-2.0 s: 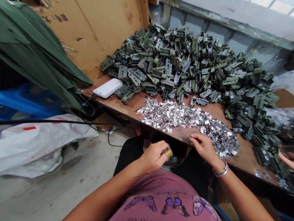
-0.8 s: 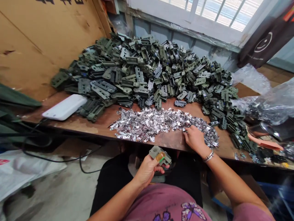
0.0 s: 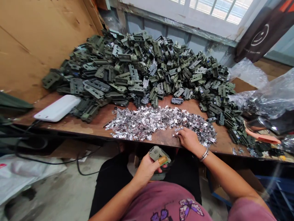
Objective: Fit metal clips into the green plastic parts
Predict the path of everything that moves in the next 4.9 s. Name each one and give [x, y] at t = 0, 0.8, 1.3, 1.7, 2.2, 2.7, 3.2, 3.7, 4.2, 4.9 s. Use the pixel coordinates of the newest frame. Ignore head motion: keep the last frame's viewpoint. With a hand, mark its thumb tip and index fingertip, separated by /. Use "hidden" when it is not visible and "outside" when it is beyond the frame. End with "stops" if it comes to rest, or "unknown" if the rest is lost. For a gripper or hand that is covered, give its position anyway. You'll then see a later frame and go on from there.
green plastic housing: [159, 155] [160, 154] [163, 156] [159, 159] [159, 161] [149, 162] [151, 162] [152, 159] [153, 157] [146, 166]
left hand: [167, 158]/[162, 156] [169, 158]/[162, 155] [172, 164]/[169, 150] [167, 166]/[163, 155] [156, 164]/[162, 152] [154, 152]/[154, 152] [156, 150]/[155, 152] [156, 158]/[156, 150] [157, 163]/[153, 158] unknown
right hand: [180, 135]/[179, 135] [182, 138]/[183, 141] [174, 153]/[171, 156] [173, 157]/[171, 155] [164, 152]/[160, 146] [169, 128]/[169, 130] [166, 129]/[168, 130] [157, 149]/[159, 150] [158, 155]/[153, 157] [172, 141]/[170, 140]

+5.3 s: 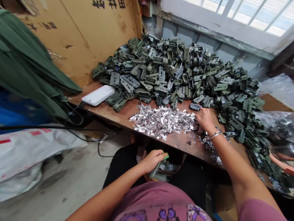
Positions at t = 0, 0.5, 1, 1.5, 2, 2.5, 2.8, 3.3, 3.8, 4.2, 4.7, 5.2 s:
dark gray-green plastic housing: [195, 107] [198, 110] [173, 154] [175, 155] [177, 159] [173, 162] [172, 162] [171, 163] [170, 162] [168, 162] [165, 159] [167, 154]
left hand: [167, 155]/[162, 161] [178, 156]/[174, 160] [179, 155]/[176, 155] [183, 161]/[177, 157] [182, 166]/[180, 155] [178, 171]/[177, 159] [177, 170]/[175, 160] [176, 173]/[171, 165] [176, 171]/[172, 162] [176, 169]/[171, 158] [170, 152]/[171, 150] [171, 150]/[171, 146]
right hand: [197, 115]/[199, 109] [198, 115]/[199, 111] [191, 145]/[189, 143] [193, 148]/[192, 149] [188, 158]/[186, 160] [184, 165]/[179, 165] [184, 159]/[182, 159] [181, 166]/[175, 159] [182, 168]/[175, 161] [178, 158]/[176, 153] [177, 141]/[175, 141] [182, 135]/[183, 135]

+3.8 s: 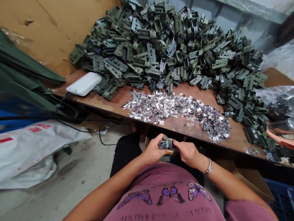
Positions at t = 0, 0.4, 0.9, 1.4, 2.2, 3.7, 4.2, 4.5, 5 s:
dark gray-green plastic housing: [166, 144] [165, 144] [161, 142] [162, 137] [167, 138] hidden hidden hidden hidden
green plastic housing: [170, 87] [170, 87] [170, 87] [170, 87] [170, 87] [170, 87] [169, 86] [175, 90] [167, 135]
left hand: [173, 152]/[169, 144] [173, 149]/[168, 141] [165, 134]/[168, 133] [166, 133]/[167, 130] [173, 143]/[172, 135] unknown
right hand: [179, 149]/[172, 143] [174, 140]/[173, 135] [173, 125]/[171, 125] [178, 119]/[180, 119] [171, 136]/[169, 137] [176, 127]/[173, 125] [169, 91]/[172, 86] [177, 93]/[177, 87] [186, 126]/[184, 126]

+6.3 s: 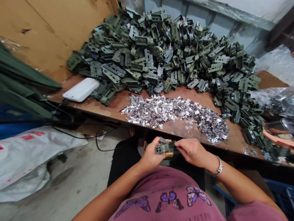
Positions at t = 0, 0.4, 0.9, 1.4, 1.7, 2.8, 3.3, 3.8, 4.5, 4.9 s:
green plastic housing: [165, 148] [163, 145] [161, 145] [164, 142] [165, 139] [128, 149] hidden hidden hidden hidden
olive green plastic housing: [168, 86] [168, 86] [168, 86] [168, 86] [168, 86] [168, 86] [166, 83] [158, 127] [167, 140] [165, 146]
left hand: [173, 154]/[169, 144] [172, 150]/[167, 139] [169, 140]/[169, 136] [170, 143]/[170, 136] [170, 147]/[168, 141] [129, 132]/[138, 138] [165, 142]/[162, 134] [160, 131]/[160, 130] [175, 146]/[171, 136] [172, 153]/[168, 143]
right hand: [179, 147]/[175, 147] [173, 139]/[172, 138] [173, 124]/[173, 126] [171, 136]/[172, 135] [171, 140]/[167, 141] [173, 100]/[174, 98] [163, 87]/[170, 82] [167, 130]/[166, 130] [179, 138]/[179, 142] [178, 145]/[173, 145]

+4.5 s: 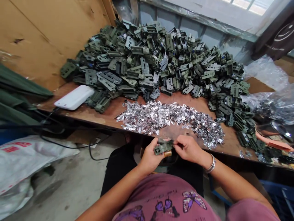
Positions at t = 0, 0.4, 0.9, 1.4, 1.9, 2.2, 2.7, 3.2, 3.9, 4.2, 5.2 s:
olive green plastic housing: [164, 147] [162, 153] [162, 155] [159, 151] [156, 156] [155, 166] [157, 152] [159, 155] [159, 153] [154, 153] [147, 163]
left hand: [171, 153]/[168, 143] [168, 160]/[165, 150] [170, 162]/[166, 153] [167, 156]/[162, 144] [160, 152]/[162, 151] [161, 158]/[163, 160] [161, 148]/[163, 143] [165, 151]/[165, 145] [164, 159]/[161, 154] [163, 153]/[159, 153] [143, 145]/[152, 147]
right hand: [176, 145]/[175, 149] [175, 152]/[169, 152] [173, 156]/[168, 155] [168, 146]/[165, 141] [169, 150]/[164, 149] [169, 161]/[168, 165] [175, 124]/[176, 125] [171, 141]/[171, 139] [165, 153]/[159, 152] [169, 148]/[165, 143] [169, 154]/[166, 153]

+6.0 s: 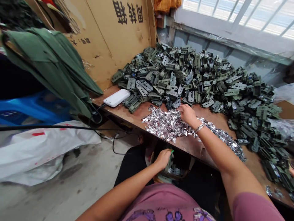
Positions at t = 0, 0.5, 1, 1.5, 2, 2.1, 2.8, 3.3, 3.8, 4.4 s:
dark gray-green plastic housing: [176, 103] [177, 105] [179, 105] [177, 156] [179, 169] [177, 165] [181, 165] [174, 164] [175, 162] [172, 154]
left hand: [173, 151]/[171, 157] [183, 166]/[181, 167] [186, 169]/[183, 169] [182, 157]/[180, 151] [185, 171]/[178, 164] [183, 168]/[175, 163] [185, 172]/[182, 159] [180, 170]/[176, 159] [173, 176]/[177, 157] [177, 146]/[177, 146]
right hand: [182, 111]/[180, 107] [183, 109]/[179, 103] [186, 109]/[183, 104] [184, 168]/[180, 159] [202, 140]/[202, 143] [202, 140]/[201, 143] [190, 165]/[185, 167] [186, 161]/[186, 157] [183, 156]/[180, 150] [191, 134]/[191, 136]

